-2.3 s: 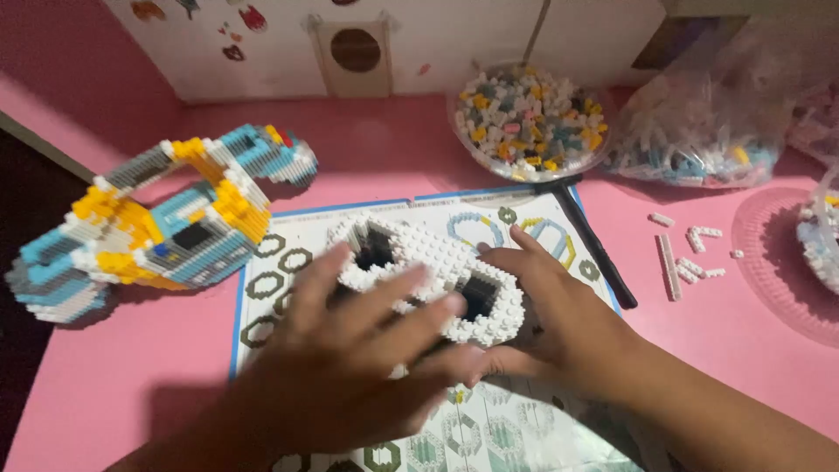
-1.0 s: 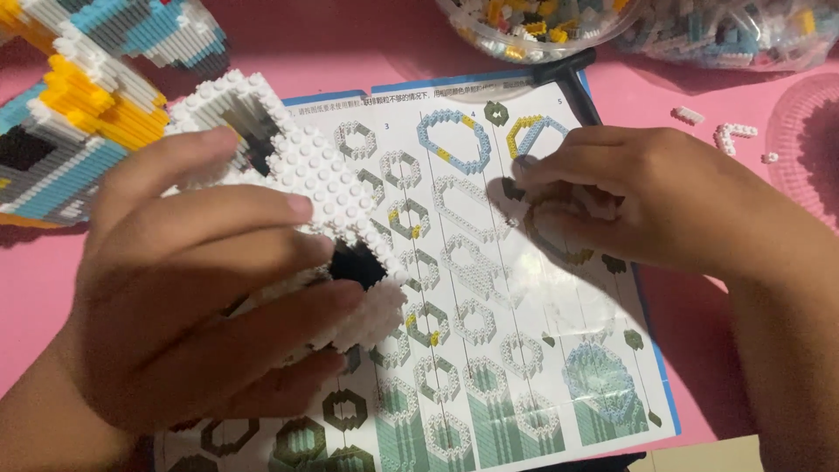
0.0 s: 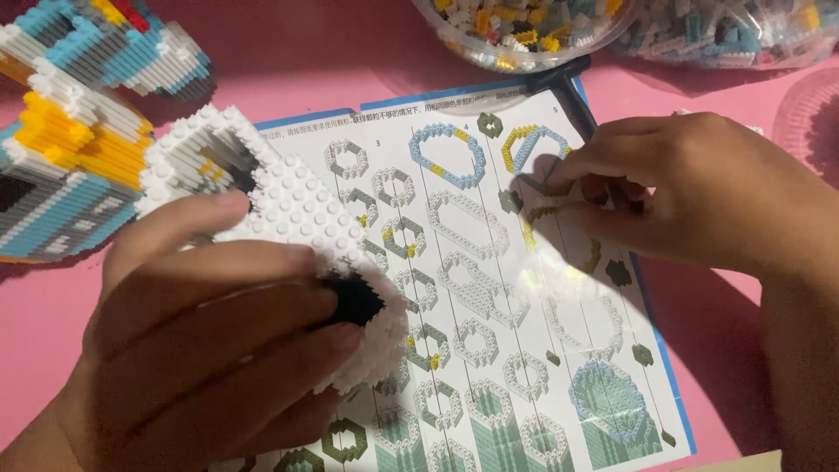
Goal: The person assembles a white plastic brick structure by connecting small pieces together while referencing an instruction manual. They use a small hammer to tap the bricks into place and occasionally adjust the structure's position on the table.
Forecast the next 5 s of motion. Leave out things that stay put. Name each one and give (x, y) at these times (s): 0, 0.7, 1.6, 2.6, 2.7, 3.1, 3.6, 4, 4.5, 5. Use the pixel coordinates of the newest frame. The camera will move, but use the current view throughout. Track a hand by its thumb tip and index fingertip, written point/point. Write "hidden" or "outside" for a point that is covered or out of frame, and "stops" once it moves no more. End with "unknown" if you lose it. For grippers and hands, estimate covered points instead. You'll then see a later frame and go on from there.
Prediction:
white brick structure: (282, 243) (295, 256) (324, 298) (334, 296) (326, 298) (334, 305) (318, 279) (330, 295) (346, 305) (343, 299)
left hand: (323, 379)/(337, 305) (290, 332)/(302, 280) (394, 401)/(392, 405) (348, 419)/(338, 422) (351, 414)/(336, 429) (377, 384)/(384, 440) (349, 355)/(337, 386) (397, 395)/(368, 419) outside/(379, 427) (391, 467)/(350, 440)
right hand: (582, 213)/(551, 184) (596, 229)/(545, 182) (553, 214)/(537, 194) (567, 224)/(526, 179) (590, 210)/(547, 173) (708, 136)/(687, 139) (792, 155)/(814, 184) (747, 154)/(802, 166) (809, 129)/outside (546, 275)/(561, 269)

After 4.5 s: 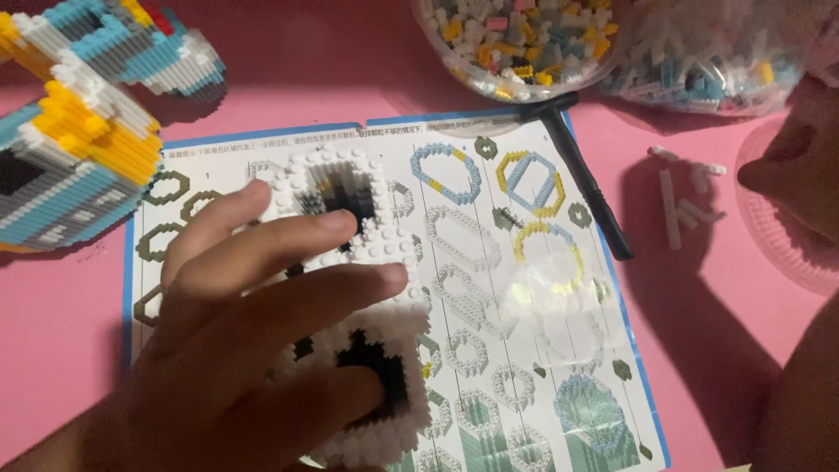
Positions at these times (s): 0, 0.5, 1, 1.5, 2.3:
white brick structure: (351, 302) (352, 293) (356, 297) (353, 297) (337, 311)
left hand: (427, 460)/(377, 419) (395, 447)/(350, 430) (421, 408)/(367, 416) outside/(355, 432) outside/(355, 440)
right hand: (761, 172)/(790, 201) (531, 290)/(545, 285) (534, 286)/(514, 262) (532, 275)/(514, 255) (529, 322)/(513, 304)

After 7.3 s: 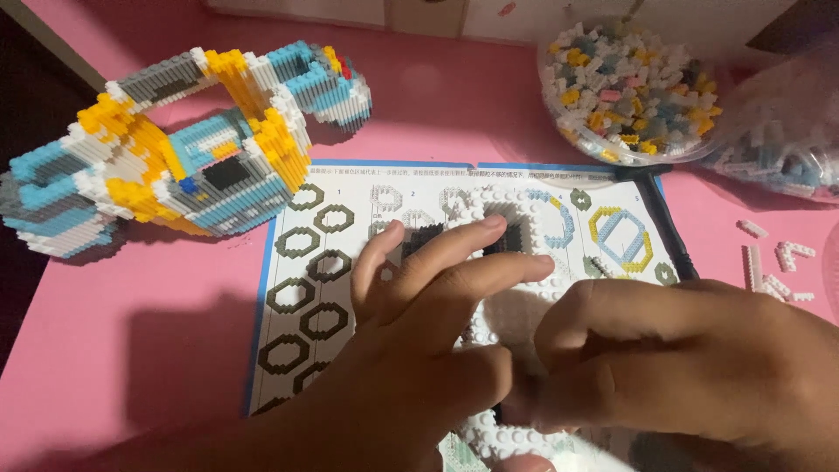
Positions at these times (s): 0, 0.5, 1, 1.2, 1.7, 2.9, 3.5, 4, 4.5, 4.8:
white brick structure: (498, 321) (505, 326) (505, 327) (507, 329) (510, 335) (508, 336) (509, 338) (504, 337) (494, 338) (505, 341)
left hand: outside/(471, 415) (535, 442)/(476, 416) (503, 393)/(482, 403) (493, 384)/(543, 308) (539, 458)/(516, 437) (543, 453)/(511, 428) (555, 471)/(511, 430) outside/(511, 426) (533, 446)/(517, 412) (535, 457)/(510, 422)

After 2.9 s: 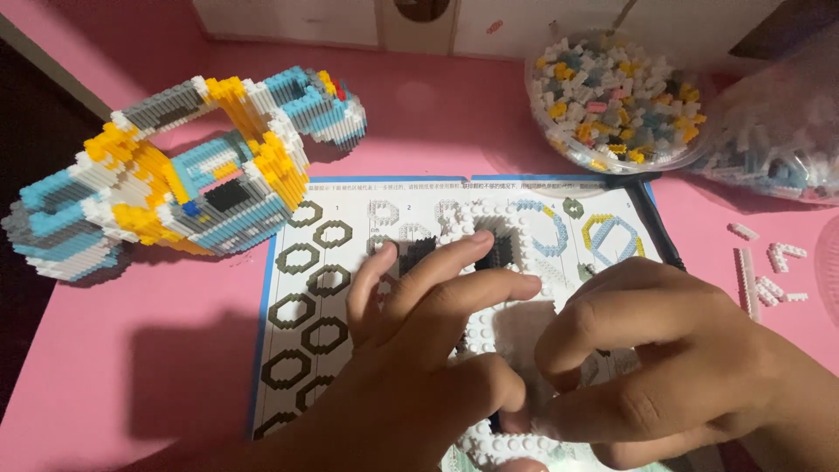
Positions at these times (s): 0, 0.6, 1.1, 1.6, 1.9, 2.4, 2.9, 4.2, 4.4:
white brick structure: (498, 330) (499, 332) (494, 332) (484, 332) (494, 335) (498, 323) (502, 318) (479, 324) (477, 327)
left hand: (533, 442)/(503, 419) (544, 457)/(503, 420) outside/(502, 416) (524, 435)/(507, 402) (525, 444)/(501, 413) (536, 441)/(507, 402) outside/(537, 415) outside/(511, 421) (529, 467)/(512, 422)
right hand: (555, 419)/(527, 424) (554, 425)/(533, 420) (656, 365)/(616, 368) (679, 260)/(696, 278) (625, 278)/(600, 246) (619, 284)/(588, 250) (616, 292)/(595, 259) (615, 299)/(604, 267) (614, 299)/(606, 266)

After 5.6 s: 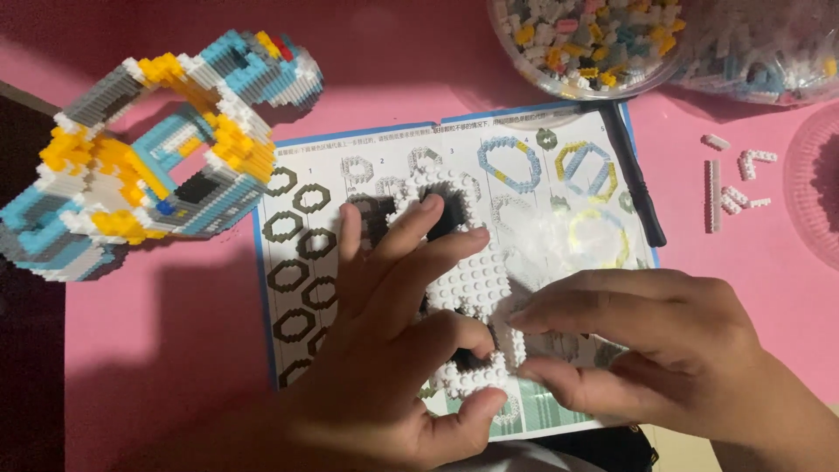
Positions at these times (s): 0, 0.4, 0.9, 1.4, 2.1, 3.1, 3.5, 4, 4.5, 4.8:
small black hammer: (633, 173) (633, 173) (633, 173) (633, 173) (633, 173) (634, 155) (688, 214) (658, 365) (743, 380) (629, 326)
right hand: (526, 378)/(527, 327) (516, 380)/(510, 321) (516, 384)/(504, 332) (523, 371)/(551, 359) (531, 358)/(562, 359) (672, 217)/(673, 198) (790, 268)/(755, 240) (774, 371)/(725, 326) (769, 346)/(727, 328) (737, 330)/(691, 309)

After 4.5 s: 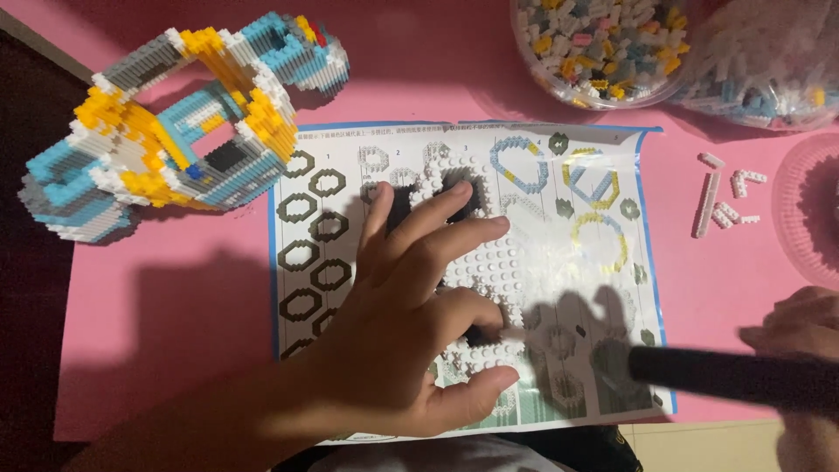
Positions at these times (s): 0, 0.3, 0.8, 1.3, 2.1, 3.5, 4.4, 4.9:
white brick structure: (469, 269) (469, 266) (465, 259) (465, 257) (466, 246) (488, 245) (485, 240) (484, 239)
small black hammer: (734, 374) (629, 319) (693, 194) (660, 202) (646, 188) (641, 182) stops
left hand: (510, 375)/(482, 332) (511, 372)/(483, 330) (522, 386)/(522, 310) (525, 378)/(515, 315) (496, 358)/(500, 325) (442, 340)/(455, 340) (468, 322)/(443, 330) (470, 320)/(440, 331)
right hand: (758, 347)/(719, 329) (729, 329)/(686, 309) (732, 258)/(725, 235) (713, 258)/(704, 238) (708, 240)/(723, 217) (519, 338)/(510, 322) (519, 318)/(504, 318) (522, 312)/(505, 315)

